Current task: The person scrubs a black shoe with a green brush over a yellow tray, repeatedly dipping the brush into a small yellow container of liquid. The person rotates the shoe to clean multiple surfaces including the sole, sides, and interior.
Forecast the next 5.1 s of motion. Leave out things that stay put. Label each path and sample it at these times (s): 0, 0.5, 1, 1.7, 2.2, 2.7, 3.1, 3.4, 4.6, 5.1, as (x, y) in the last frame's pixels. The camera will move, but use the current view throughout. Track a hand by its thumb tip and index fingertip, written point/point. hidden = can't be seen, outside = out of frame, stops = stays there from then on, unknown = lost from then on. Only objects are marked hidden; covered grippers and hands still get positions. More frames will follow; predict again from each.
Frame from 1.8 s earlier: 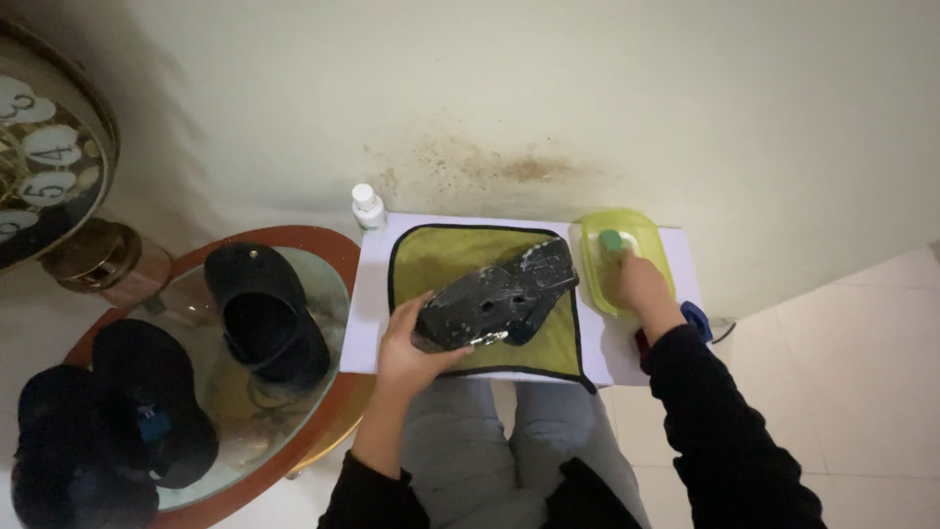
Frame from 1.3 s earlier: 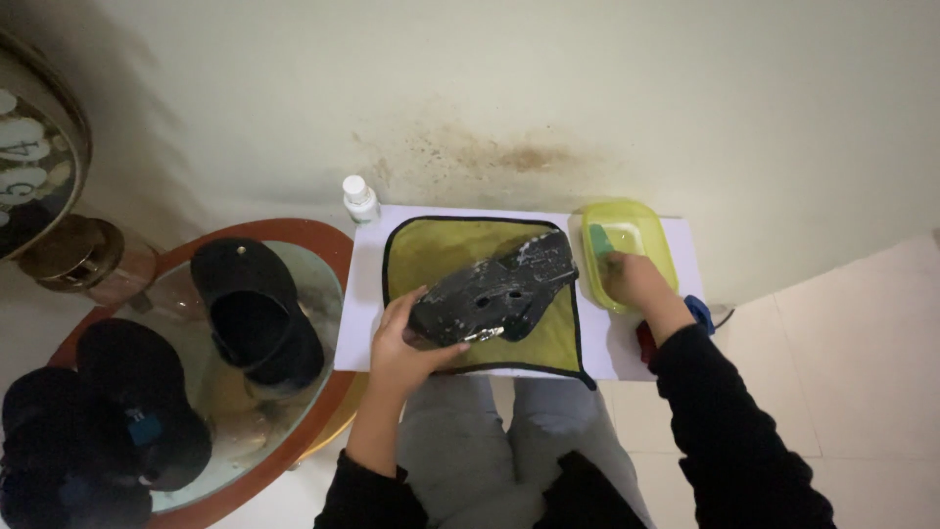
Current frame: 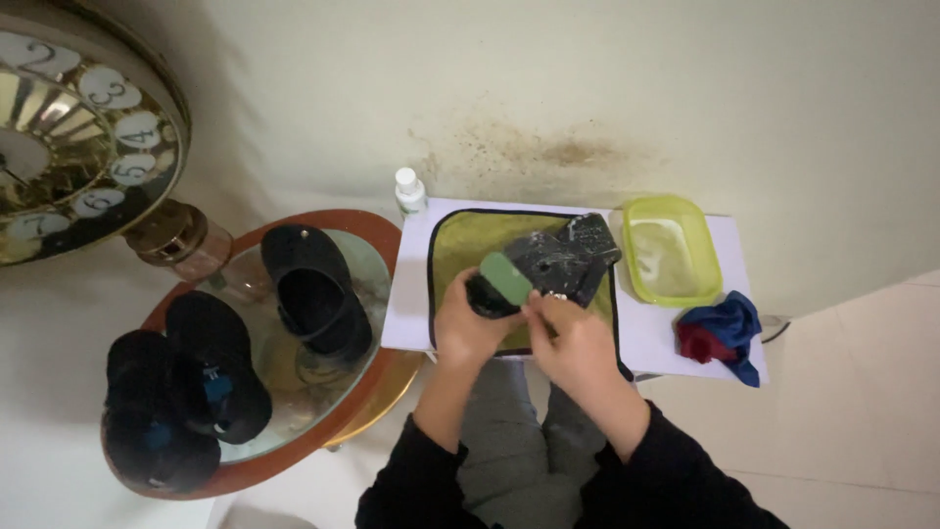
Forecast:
green scrub brush: (514, 287) (527, 262) (497, 296) (501, 282) (508, 287) (546, 254) (531, 263) (529, 264) (530, 252) (491, 294)
left hand: (532, 316)/(476, 271) (535, 302)/(457, 260) (524, 294)/(435, 262) (523, 300)/(436, 260) (525, 308)/(433, 262) (531, 312)/(440, 264) (531, 310)/(437, 262) (530, 313)/(437, 262) (536, 320)/(449, 272) (516, 307)/(445, 268)
right hand: (525, 311)/(527, 314) (540, 291)/(540, 289) (514, 331)/(514, 318) (521, 315)/(523, 315) (524, 321)/(518, 319) (558, 281)/(562, 282) (536, 295)/(538, 303) (543, 300)/(541, 294) (541, 281)/(545, 279) (511, 319)/(515, 322)

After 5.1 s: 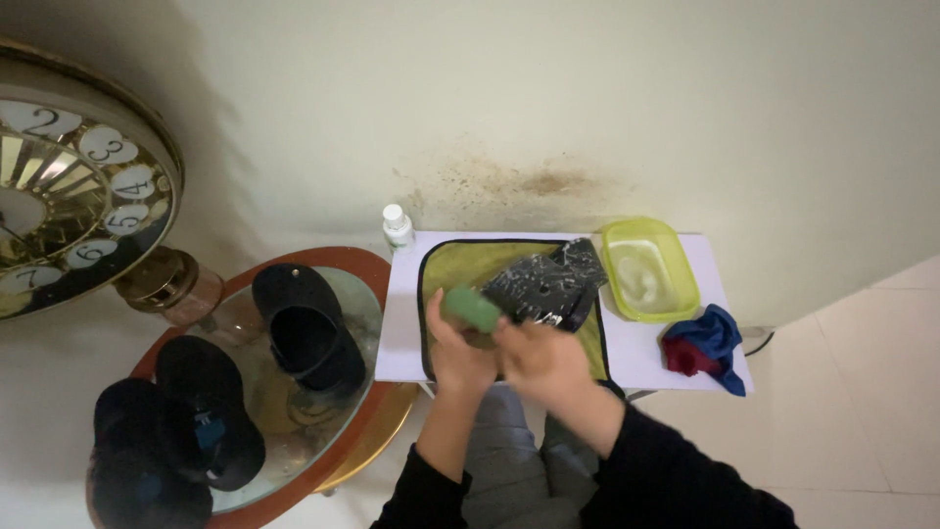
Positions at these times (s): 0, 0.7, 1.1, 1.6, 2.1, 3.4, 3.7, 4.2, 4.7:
black soapy clog shoe: (538, 289) (532, 286) (534, 292) (533, 292) (534, 290) (530, 293) (530, 295) (533, 294) (517, 306)
green scrub brush: (482, 314) (506, 306) (541, 285) (540, 292) (526, 305) (533, 276) (543, 272) (521, 300) (591, 281)
left hand: (507, 325)/(437, 292) (517, 330)/(433, 294) (517, 333)/(435, 295) (514, 336)/(436, 297) (518, 334)/(440, 295) (510, 348)/(446, 306) (511, 344)/(445, 304) (506, 347)/(441, 304) (499, 357)/(435, 301)
right hand: (502, 337)/(506, 340) (524, 331)/(526, 335) (549, 312)/(555, 320) (550, 318)/(551, 322) (536, 335)/(532, 335) (546, 306)/(541, 305) (551, 295)/(553, 294) (530, 320)/(533, 321) (590, 302)/(594, 305)

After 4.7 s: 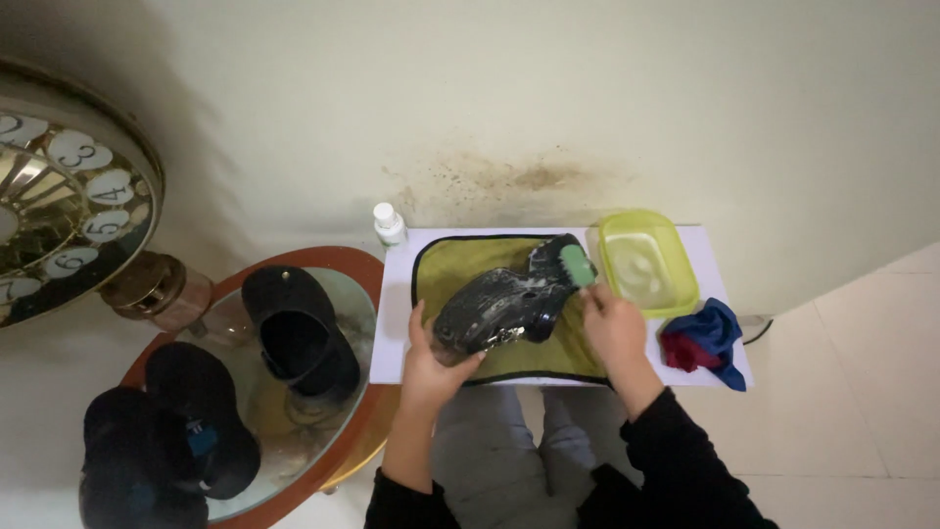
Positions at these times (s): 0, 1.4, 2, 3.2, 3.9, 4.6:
black soapy clog shoe: (507, 303) (519, 304) (523, 314) (526, 313) (511, 325) (522, 324)
green scrub brush: (583, 275) (545, 313) (577, 287) (522, 309) (574, 298) (559, 308)
left hand: (489, 356)/(423, 300) (496, 358)/(449, 305) (497, 363)/(453, 314) (491, 375)/(455, 329) (485, 382)/(446, 325) (482, 381)/(448, 324)
right hand: (582, 296)/(586, 299) (550, 353)/(548, 327) (581, 325)/(579, 306) (531, 340)/(531, 322) (578, 322)/(584, 324) (571, 337)/(569, 329)

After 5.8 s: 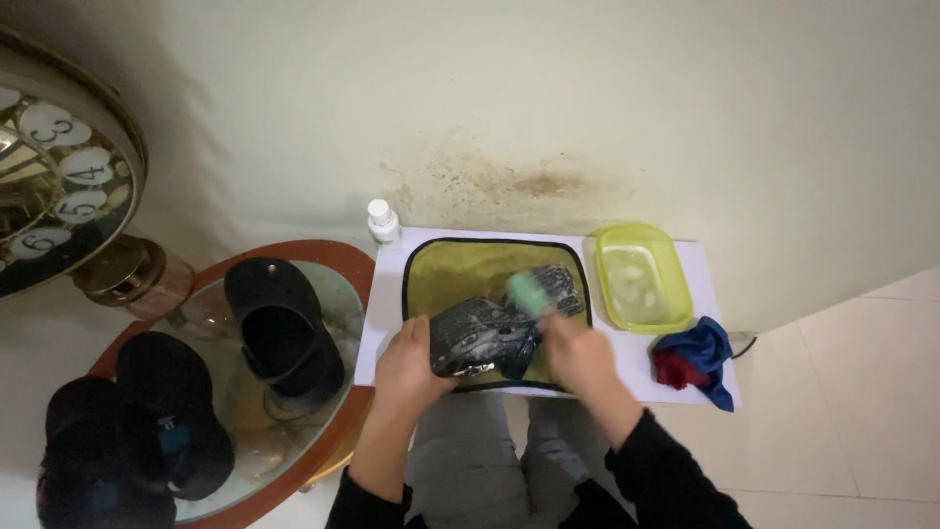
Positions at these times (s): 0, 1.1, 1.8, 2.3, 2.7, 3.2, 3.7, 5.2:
black soapy clog shoe: (502, 326) (496, 313) (490, 302) (493, 309) (494, 317) (495, 319) (494, 317) (501, 305)
green scrub brush: (536, 303) (474, 344) (513, 313) (513, 321) (545, 297) (560, 289) (550, 267) (455, 331)
left hand: (454, 382)/(425, 321) (461, 370)/(423, 309) (463, 362)/(417, 300) (461, 368)/(420, 304) (457, 374)/(421, 308) (459, 374)/(422, 306) (458, 371)/(422, 306) (463, 355)/(428, 313)
right hand: (545, 331)/(543, 326) (482, 380)/(480, 351) (523, 350)/(520, 335) (519, 356)/(516, 341) (557, 323)/(557, 318) (565, 314)/(566, 311) (555, 287)/(557, 281) (477, 363)/(467, 347)

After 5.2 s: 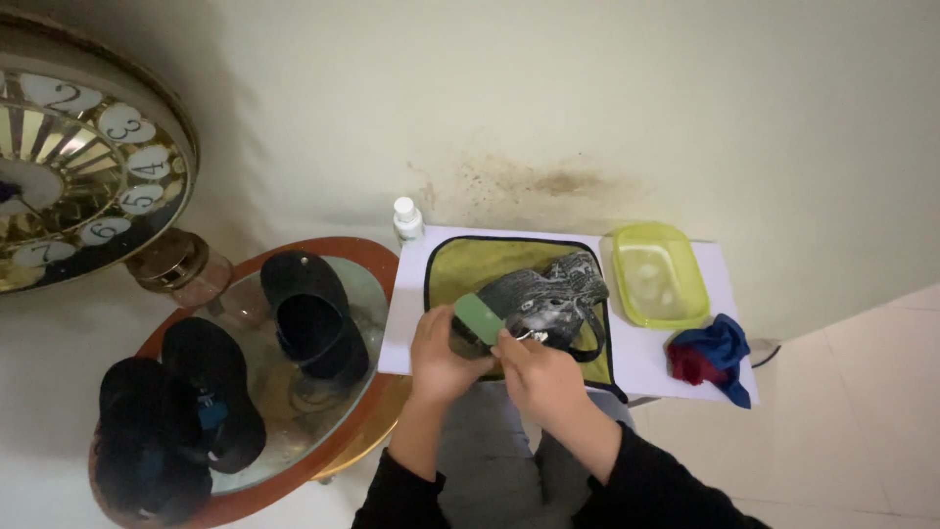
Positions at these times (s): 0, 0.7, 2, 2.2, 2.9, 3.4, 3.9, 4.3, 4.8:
black soapy clog shoe: (532, 304) (537, 309) (539, 311) (542, 310) (536, 309) (528, 314) (524, 319) (516, 324) (512, 322)
green scrub brush: (488, 328) (512, 304) (493, 347) (539, 304) (552, 303) (568, 303) (538, 323) (552, 302) (584, 279)
left hand: (495, 352)/(462, 311) (507, 353)/(481, 310) (516, 348)/(483, 304) (510, 358)/(486, 301) (505, 358)/(475, 307) (504, 362)/(467, 313) (498, 367)/(460, 325) (482, 377)/(444, 333) (475, 377)/(438, 332)
right hand: (509, 359)/(499, 344) (537, 337)/(527, 331) (505, 380)/(508, 356) (554, 339)/(552, 329) (566, 330)/(562, 325) (570, 327)/(574, 322) (545, 354)/(543, 341) (566, 327)/(562, 317) (594, 308)/(588, 301)

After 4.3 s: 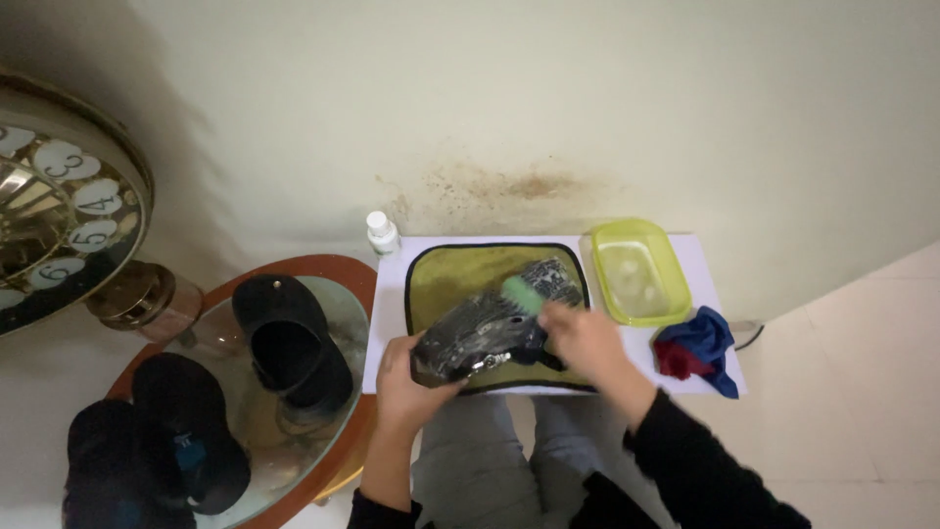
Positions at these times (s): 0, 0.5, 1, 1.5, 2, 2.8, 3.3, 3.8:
black soapy clog shoe: (495, 326) (492, 324) (493, 320) (492, 315) (489, 321) (501, 306) (503, 314) (509, 311)
green scrub brush: (530, 301) (561, 275) (567, 290) (554, 294) (551, 279) (501, 322) (531, 298) (467, 344)
left hand: (464, 383)/(423, 341) (458, 383)/(417, 340) (459, 375)/(417, 335) (457, 374)/(418, 333) (467, 373)/(424, 330) (479, 361)/(435, 326) (482, 367)/(441, 327) (484, 362)/(442, 344)
right hand: (546, 325)/(541, 315) (573, 303)/(567, 297) (581, 314)/(581, 315) (560, 316)/(562, 314) (559, 301)/(560, 294) (512, 349)/(511, 347) (537, 321)/(537, 317) (483, 378)/(481, 350)

